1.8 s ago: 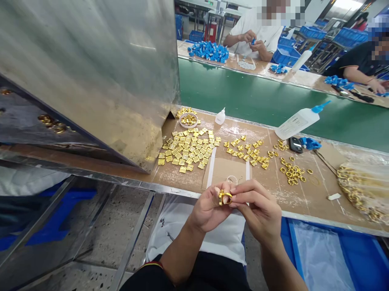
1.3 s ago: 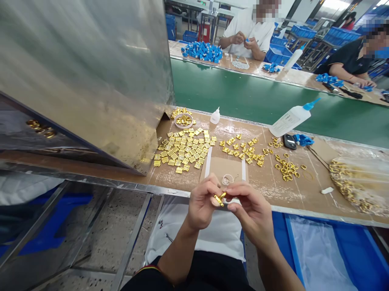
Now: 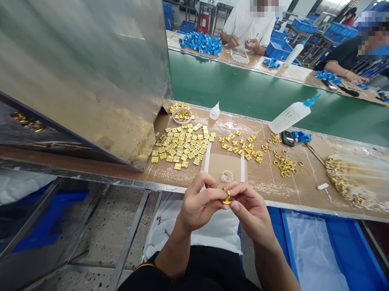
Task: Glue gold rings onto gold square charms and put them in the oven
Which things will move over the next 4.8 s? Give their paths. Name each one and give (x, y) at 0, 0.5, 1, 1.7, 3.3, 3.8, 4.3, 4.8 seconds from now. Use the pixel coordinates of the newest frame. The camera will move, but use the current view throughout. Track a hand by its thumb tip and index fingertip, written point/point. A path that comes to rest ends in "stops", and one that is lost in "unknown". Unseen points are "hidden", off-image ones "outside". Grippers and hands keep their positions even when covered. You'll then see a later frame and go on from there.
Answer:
gold ring with square charm: (227, 198) (227, 216) (223, 208) (203, 202) (197, 211) (197, 208) (196, 204) (196, 203)
left hand: (229, 204)/(229, 199) (229, 224)/(230, 208) (221, 213)/(226, 195) (191, 165)/(221, 179) (205, 198)/(213, 208) unknown
right hand: (231, 203)/(228, 198) (229, 214)/(228, 215) (221, 207)/(222, 215) (206, 204)/(202, 214) (204, 215)/(196, 221) (203, 211)/(195, 220) (204, 199)/(198, 211) (207, 195)/(197, 205)

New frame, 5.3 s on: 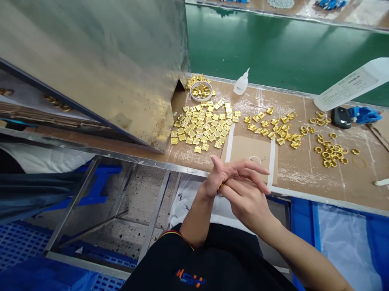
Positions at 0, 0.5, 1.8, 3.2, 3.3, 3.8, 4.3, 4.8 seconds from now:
gold ring with square charm: (220, 188) (223, 191) hidden (255, 183) (256, 182) (258, 182) (260, 186) (286, 202)
left hand: (209, 151)/(266, 176) (212, 159)/(279, 187) (219, 153)/(271, 188) (260, 194)/(264, 176) (262, 195)/(264, 176) (263, 197)/(264, 175) (268, 204)/(266, 181) (300, 218)/(292, 195)
right hand: (229, 186)/(220, 196) (228, 195)/(221, 204) (232, 191)/(222, 202) (270, 172)/(252, 187) (273, 175)/(253, 184) (270, 188)/(264, 182) (262, 193)/(262, 192) (276, 198)/(277, 198)

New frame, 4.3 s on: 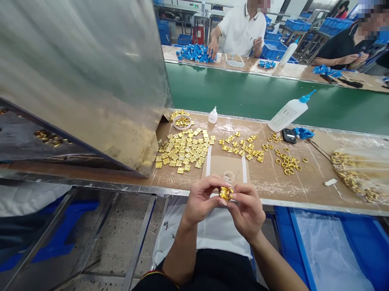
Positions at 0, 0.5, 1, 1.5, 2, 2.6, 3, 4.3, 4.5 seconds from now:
gold ring with square charm: (226, 193) (244, 203) (243, 205) (235, 207) (221, 204) (218, 198) (216, 192) hidden hidden
left hand: (229, 206)/(230, 189) (253, 213)/(247, 197) (251, 218)/(245, 194) (247, 219)/(240, 211) (221, 215)/(214, 206) (218, 199)/(211, 200) (214, 187)/(212, 195) unknown
right hand: (229, 200)/(228, 198) (237, 201)/(239, 202) (241, 207)/(238, 208) (234, 206)/(240, 202) (228, 202)/(223, 201) (223, 195)/(221, 197) (219, 188)/(216, 191) unknown

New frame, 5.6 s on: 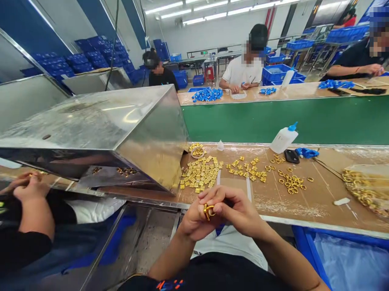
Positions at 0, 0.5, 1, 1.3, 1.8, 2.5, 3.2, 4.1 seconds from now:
gold ring with square charm: (209, 212) (202, 194) (203, 187) (203, 186) (208, 193) (210, 193) (213, 202) (213, 202)
left hand: (216, 213)/(219, 200) (208, 196)/(209, 189) (199, 182)/(206, 190) (199, 181)/(206, 189) (209, 181)/(209, 196) (214, 182)/(211, 198) (211, 193)/(214, 207) (211, 195)/(213, 208)
right hand: (215, 208)/(213, 213) (205, 188)/(202, 194) (207, 184)/(204, 185) (207, 188)/(207, 191) (210, 194)/(207, 196) (213, 196)/(210, 199) (219, 203)/(214, 202) (218, 200)/(215, 203)

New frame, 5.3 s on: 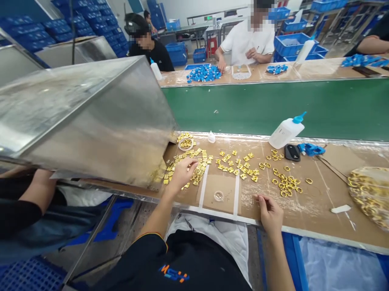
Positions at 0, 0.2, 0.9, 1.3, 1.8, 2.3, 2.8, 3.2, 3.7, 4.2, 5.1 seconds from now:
thin glue applicator stick: (256, 196) (257, 197) (255, 199) (223, 199) (220, 193) (223, 194) (210, 202) (210, 202) (208, 203) (209, 203) (221, 199)
left hand: (196, 164)/(199, 164) (178, 187)/(181, 183) (181, 189)/(188, 187) (203, 204)/(207, 200) (210, 207)/(210, 201) (211, 208)/(212, 202) (211, 208)/(211, 201) (211, 208)/(211, 202) (211, 207)/(211, 202) (210, 208)/(211, 202) (208, 206)/(211, 199)
right hand: (260, 196)/(256, 197) (257, 196)/(258, 197) (254, 195)/(257, 198) (222, 204)/(223, 200) (221, 193)/(217, 193) (227, 193)/(227, 194) (214, 201)/(212, 201) (213, 201)/(211, 202) (210, 202)/(208, 203) (210, 203)/(208, 204) (224, 198)/(223, 199)

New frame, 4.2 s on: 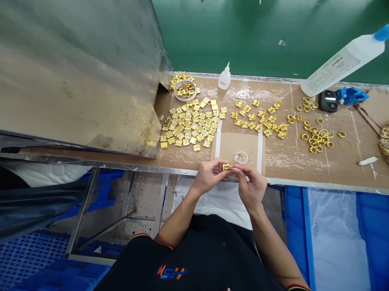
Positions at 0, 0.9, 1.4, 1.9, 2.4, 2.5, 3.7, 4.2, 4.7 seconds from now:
thin glue applicator stick: (232, 167) (248, 161) (244, 156) (247, 163) (233, 167) (233, 167) (233, 167) (234, 167) (246, 158)
right hand: (235, 167)/(231, 168) (254, 160)/(249, 160) (247, 155)/(241, 157) (255, 162)/(250, 162) (239, 166)/(233, 167) (238, 166)/(232, 166) (238, 166)/(231, 167) (239, 166)/(231, 168) (252, 159)/(245, 159)

